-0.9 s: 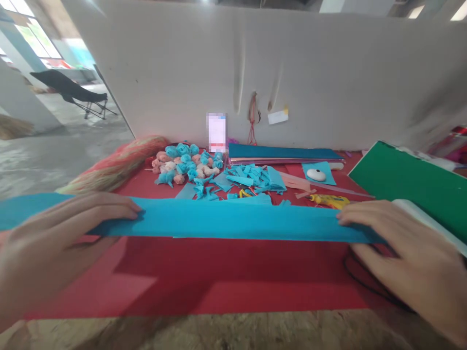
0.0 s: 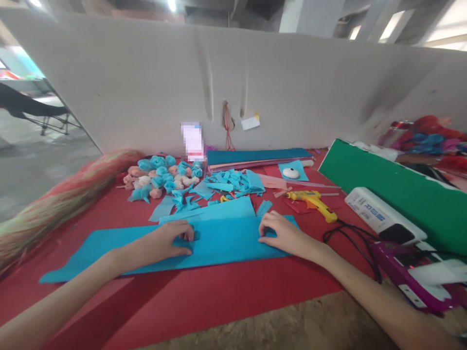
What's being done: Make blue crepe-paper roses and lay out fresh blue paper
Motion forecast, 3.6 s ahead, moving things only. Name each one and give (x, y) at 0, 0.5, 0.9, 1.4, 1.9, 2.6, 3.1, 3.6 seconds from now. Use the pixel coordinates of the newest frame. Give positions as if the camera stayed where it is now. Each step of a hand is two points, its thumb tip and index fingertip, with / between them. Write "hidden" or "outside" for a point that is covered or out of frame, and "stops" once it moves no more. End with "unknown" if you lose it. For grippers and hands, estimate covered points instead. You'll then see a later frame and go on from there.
long folded blue crepe-paper sheet: (196, 244) (204, 241) (198, 245) (189, 246) (180, 249) (198, 245) (197, 246) hidden
scissors with red and yellow handles: (226, 198) (226, 198) (232, 194) (262, 172) (269, 212) (331, 232) (374, 230) hidden
left hand: (191, 250)/(190, 245) (195, 232)/(204, 224) (193, 237)/(205, 229) (205, 229)/(217, 221) (253, 212)/(254, 223) (200, 230)/(201, 226) (183, 238)/(180, 232) unknown
right hand: (256, 236)/(259, 232) (250, 199)/(251, 195) (246, 190)/(248, 189) (274, 156)/(270, 161) (294, 211)/(283, 211) (314, 226)/(306, 215) (345, 213)/(349, 238) unknown

